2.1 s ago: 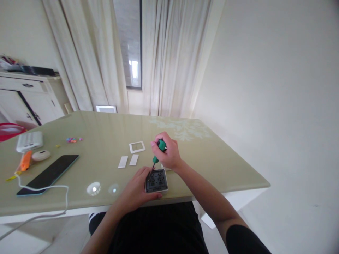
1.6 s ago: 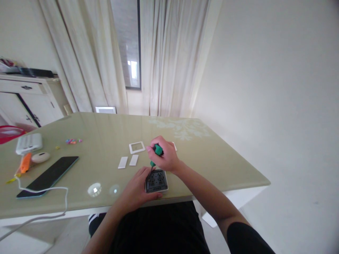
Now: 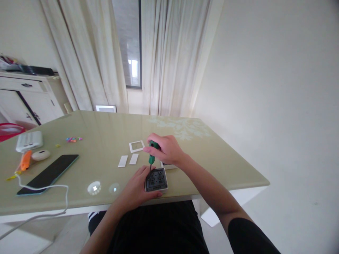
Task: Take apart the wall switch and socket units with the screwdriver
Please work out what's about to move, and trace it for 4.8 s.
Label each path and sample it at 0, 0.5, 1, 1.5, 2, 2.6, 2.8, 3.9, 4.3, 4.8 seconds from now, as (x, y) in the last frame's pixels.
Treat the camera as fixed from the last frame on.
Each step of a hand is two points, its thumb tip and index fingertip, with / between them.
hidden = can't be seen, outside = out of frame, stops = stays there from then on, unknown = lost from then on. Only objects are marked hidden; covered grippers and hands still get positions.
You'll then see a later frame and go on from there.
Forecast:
right hand: (144, 146)/(149, 148) (145, 146)/(154, 149) (142, 146)/(154, 148) (145, 147)/(156, 149) (143, 148)/(154, 147) (147, 150)/(148, 150) (148, 148)/(150, 148) (148, 161)/(144, 156) (148, 159)/(144, 154) (147, 153)/(148, 149)

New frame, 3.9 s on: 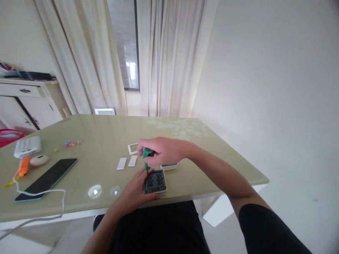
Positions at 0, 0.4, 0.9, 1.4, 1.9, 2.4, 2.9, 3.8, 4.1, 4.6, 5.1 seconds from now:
left hand: (157, 194)/(156, 170) (157, 194)/(156, 170) (157, 195)/(156, 170) (157, 195)/(156, 171) (154, 183)/(154, 167) (150, 174)/(153, 177) (151, 175)/(149, 178) (151, 175)/(151, 175) (151, 174)/(146, 177) (149, 173)/(145, 177) (145, 170)/(148, 174)
right hand: (145, 163)/(141, 158) (146, 161)/(141, 156) (144, 155)/(145, 151) (136, 153)/(143, 151) (148, 155)/(136, 156) (137, 156)/(134, 153) (135, 158)/(132, 153) (134, 158)/(138, 154) (134, 158)/(137, 154) (135, 157)/(138, 154) (135, 169)/(137, 159)

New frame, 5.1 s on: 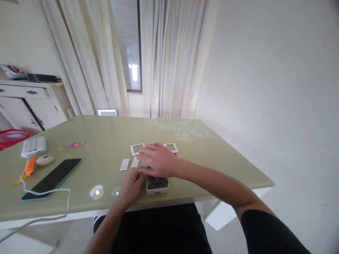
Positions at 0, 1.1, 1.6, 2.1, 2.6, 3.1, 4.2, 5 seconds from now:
dark grey switch module: (157, 181) (159, 177) (155, 176) (154, 172) (145, 153) (133, 142) (130, 139) (109, 154)
white switch back box: (158, 190) (162, 187) (158, 187) (157, 183) (154, 176) stops
left hand: (148, 171)/(150, 175) (159, 185)/(156, 170) (155, 183)/(157, 165) (154, 180)/(158, 165) (142, 149)/(148, 149) (126, 137)/(132, 133) (124, 135)/(133, 132) (116, 156)/(109, 149)
right hand: (138, 170)/(141, 161) (188, 145)/(188, 155) stops

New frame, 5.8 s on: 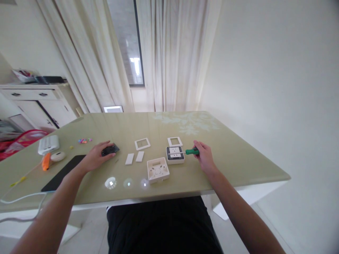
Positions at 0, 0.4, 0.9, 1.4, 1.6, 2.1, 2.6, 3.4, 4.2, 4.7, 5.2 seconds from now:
green-handled screwdriver: (190, 152) (189, 151) (189, 152) (190, 151) (189, 151) (190, 152) (190, 152) (196, 143) (182, 130) (180, 127) (180, 127)
dark grey switch module: (110, 150) (109, 150) (109, 150) (117, 148) (121, 148) (127, 144) stops
white switch back box: (158, 170) (158, 170) (158, 170) (158, 170) (158, 170) (158, 170) (158, 170) (143, 155) stops
white rocker cover: (129, 159) (129, 159) (129, 159) (129, 159) (129, 159) (130, 161) hidden hidden (120, 158) stops
white rocker cover: (140, 156) (140, 156) (140, 156) (140, 156) (140, 156) (140, 158) (129, 155) hidden (127, 156) stops
left hand: (113, 146)/(108, 146) (121, 160)/(118, 159) (139, 133)/(138, 134) unknown
right hand: (194, 139)/(194, 149) (194, 139)/(195, 149) (194, 139)/(195, 149) (195, 139)/(195, 149) (195, 140)/(195, 149) (195, 140)/(195, 149) (196, 140)/(196, 149) (206, 138)/(207, 143) (179, 119)/(179, 126) (177, 118)/(178, 125) (180, 125)/(179, 133)

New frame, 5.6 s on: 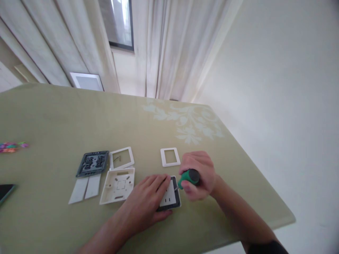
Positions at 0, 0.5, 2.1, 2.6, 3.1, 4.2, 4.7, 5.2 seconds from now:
green-handled screwdriver: (185, 181) (191, 192) hidden (184, 182) (184, 163) (185, 167) (188, 172) (186, 164)
wall socket unit: (168, 193) (168, 194) hidden (163, 189) (164, 178) stops
right hand: (182, 185)/(181, 179) (195, 195)/(193, 193) (165, 171)/(174, 171) (164, 188)/(179, 181) (173, 164)/(182, 163) (180, 162)/(182, 160) (186, 164)/(181, 162) (183, 158)/(183, 153)

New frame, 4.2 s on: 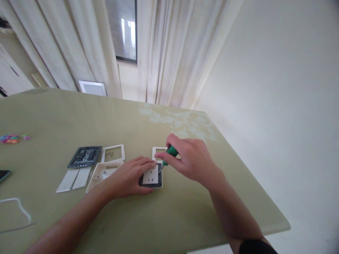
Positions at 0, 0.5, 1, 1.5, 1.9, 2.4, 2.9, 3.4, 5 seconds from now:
green-handled screwdriver: (168, 157) (169, 161) (169, 155) (168, 158) (170, 161) (159, 165) (156, 168) (157, 167) (158, 171)
wall socket unit: (151, 175) (151, 175) (152, 174) (153, 176) (157, 182) (158, 182) (158, 183) (158, 183) (159, 186)
left hand: (149, 189)/(157, 166) (150, 189)/(157, 165) (150, 189)/(158, 165) (151, 190)/(158, 165) (154, 199)/(163, 173) (156, 199)/(159, 177) (156, 198)/(158, 178) (157, 199)/(159, 176) (157, 196)/(162, 182)
right hand: (163, 152)/(166, 152) (168, 153)/(165, 152) (166, 148)/(168, 146) (167, 150)/(157, 145) (172, 146)/(162, 141) (158, 151)/(149, 149) (150, 161)/(146, 156) (153, 163)/(147, 155) (149, 174)/(152, 173)

